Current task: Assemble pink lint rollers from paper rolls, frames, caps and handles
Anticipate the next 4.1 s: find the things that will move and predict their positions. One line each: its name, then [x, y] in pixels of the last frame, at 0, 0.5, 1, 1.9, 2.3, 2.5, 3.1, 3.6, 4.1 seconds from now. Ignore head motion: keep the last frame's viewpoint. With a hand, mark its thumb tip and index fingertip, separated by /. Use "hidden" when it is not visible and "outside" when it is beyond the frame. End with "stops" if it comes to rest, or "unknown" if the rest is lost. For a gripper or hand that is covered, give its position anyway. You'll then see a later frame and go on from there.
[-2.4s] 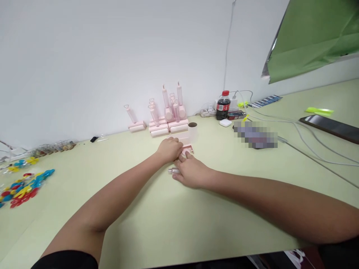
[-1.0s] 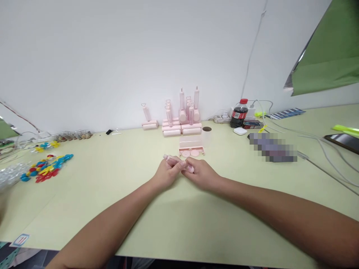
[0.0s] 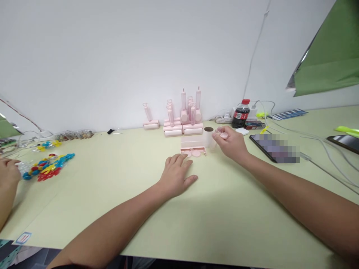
clear pink handle tube: [217, 136] [210, 141] stops
pink heart-loop handle cap: [224, 135] [215, 140] [217, 136] [222, 126] [214, 129] [210, 131] [198, 136] stops
pink roller frame: [151, 123] [151, 123] [151, 123] [151, 123] [151, 123] [151, 123] [151, 123] [151, 124] [160, 154]
white paper roll: [151, 126] [151, 126] [151, 126] [151, 126] [151, 126] [151, 126] [151, 126] [152, 127] [167, 152]
clear pink handle tube: [149, 114] [149, 114] [149, 114] [149, 114] [149, 114] [149, 114] [149, 114] [143, 115] [146, 146]
pink heart-loop handle cap: [146, 105] [146, 105] [146, 105] [146, 105] [146, 105] [146, 105] [146, 105] [140, 107] [133, 143]
left hand: [195, 175]/[192, 162] [192, 169]/[187, 154] [193, 171]/[189, 155] [194, 172]/[191, 162] [194, 173]/[191, 163] [195, 173]/[192, 163] [152, 122]/[149, 117] [150, 124]/[149, 121] [158, 161]/[157, 145]
right hand: [213, 135]/[214, 133] [207, 141]/[208, 139] [220, 133]/[219, 139] [222, 124]/[221, 124] [201, 130]/[199, 132] [199, 134]/[195, 134] [190, 191]/[183, 184] [194, 200]/[188, 198] [165, 164]/[165, 146]

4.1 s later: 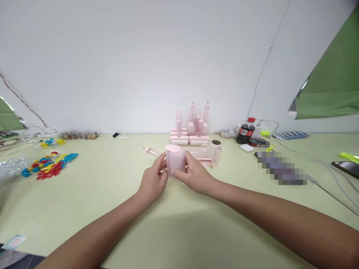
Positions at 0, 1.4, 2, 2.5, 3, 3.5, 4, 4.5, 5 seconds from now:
pink roller frame: [169, 162] [153, 155] [154, 154] [189, 174] [183, 192] [187, 194] [181, 193] [187, 202] [187, 203]
white paper roll: [177, 161] [157, 144] [156, 145] [184, 166] [177, 182] [182, 186] [172, 172] stops
clear roller cover: [180, 161] hidden hidden [174, 155] stops
clear pink handle tube: [156, 153] hidden hidden [201, 192] [198, 205] [204, 216] [196, 213] [209, 217] [210, 219]
pink heart-loop handle cap: [147, 149] hidden hidden [215, 211] [217, 219] [226, 238] [214, 239] [233, 243] [236, 241]
left hand: [166, 169]/[166, 152] [152, 157]/[148, 153] [158, 159]/[152, 160] [181, 178]/[177, 173] [188, 189]/[185, 168] [192, 194]/[192, 176] [177, 174]/[171, 159] [172, 170]/[163, 161] [171, 168]/[160, 162]
right hand: [174, 173]/[174, 155] [176, 160]/[172, 151] [169, 161]/[165, 146] [192, 162]/[193, 166] [185, 180]/[184, 177] [189, 189]/[194, 176] [186, 179]/[190, 174] [196, 183]/[188, 183] [186, 184]/[182, 172]

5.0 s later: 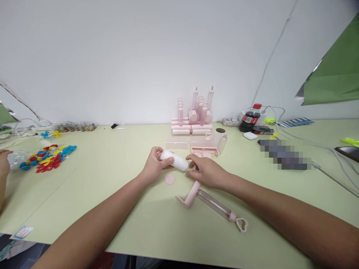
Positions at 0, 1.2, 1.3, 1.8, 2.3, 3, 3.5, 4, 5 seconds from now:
pink roller frame: [192, 194] [192, 194] [192, 194] [192, 194] [193, 190] [188, 187] [162, 153] [182, 149] [178, 151]
white paper roll: [175, 161] [169, 130] [164, 131] [163, 139] stops
clear pink handle tube: [214, 204] [214, 204] [214, 204] [214, 204] [207, 196] [199, 188] [196, 184] [173, 190] [174, 170]
round pink end cap: [169, 179] [169, 179] [169, 179] [169, 179] [177, 173] [178, 172] [178, 172] [177, 169] [184, 156]
round pink end cap: [163, 155] [167, 161] [168, 161] hidden hidden [169, 169] [169, 169] [169, 169] [173, 156]
left hand: [175, 157]/[163, 152] [175, 160]/[170, 160] [175, 161]/[171, 161] [168, 162]/[164, 164] [176, 178]/[174, 168] [200, 181]/[197, 181] [163, 152]/[163, 154] [179, 151]/[177, 153] [170, 156]/[168, 163]
right hand: [189, 173]/[185, 161] [172, 126]/[170, 119] [164, 128]/[162, 121] [163, 136]/[161, 133] [205, 201]/[211, 200] [196, 192]/[199, 191] [197, 188]/[197, 187] [175, 197]/[176, 188] [175, 173]/[178, 168]

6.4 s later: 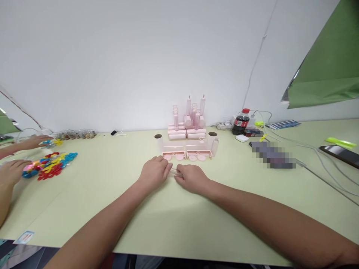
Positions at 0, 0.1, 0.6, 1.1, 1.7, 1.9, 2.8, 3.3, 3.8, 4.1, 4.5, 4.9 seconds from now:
left hand: [171, 165]/[167, 171] [174, 173]/[172, 173] [170, 178]/[174, 177] [171, 177]/[174, 177] stops

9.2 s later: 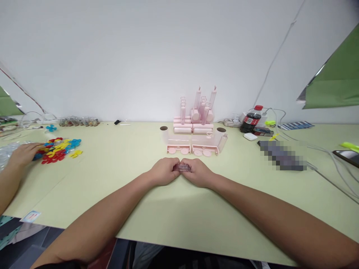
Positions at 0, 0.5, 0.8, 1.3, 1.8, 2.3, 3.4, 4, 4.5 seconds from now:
clear pink handle tube: [183, 167] [183, 168] [183, 167] [183, 167] [183, 167] [184, 168] [182, 167] [174, 155] [155, 143]
left hand: [177, 171]/[175, 172] [177, 171]/[175, 172] [176, 171]/[175, 172] [177, 171]/[175, 172] [177, 172]/[175, 172] [177, 172]/[176, 172] [177, 171]/[176, 170] [177, 155]/[171, 148] [161, 143]/[158, 138]
right hand: [183, 171]/[183, 172] [183, 171]/[183, 172] [183, 171]/[183, 172] [183, 171]/[183, 172] [183, 172]/[183, 172] [183, 171]/[182, 172] [182, 172]/[180, 170] [181, 163]/[182, 162] [182, 167]/[180, 166]

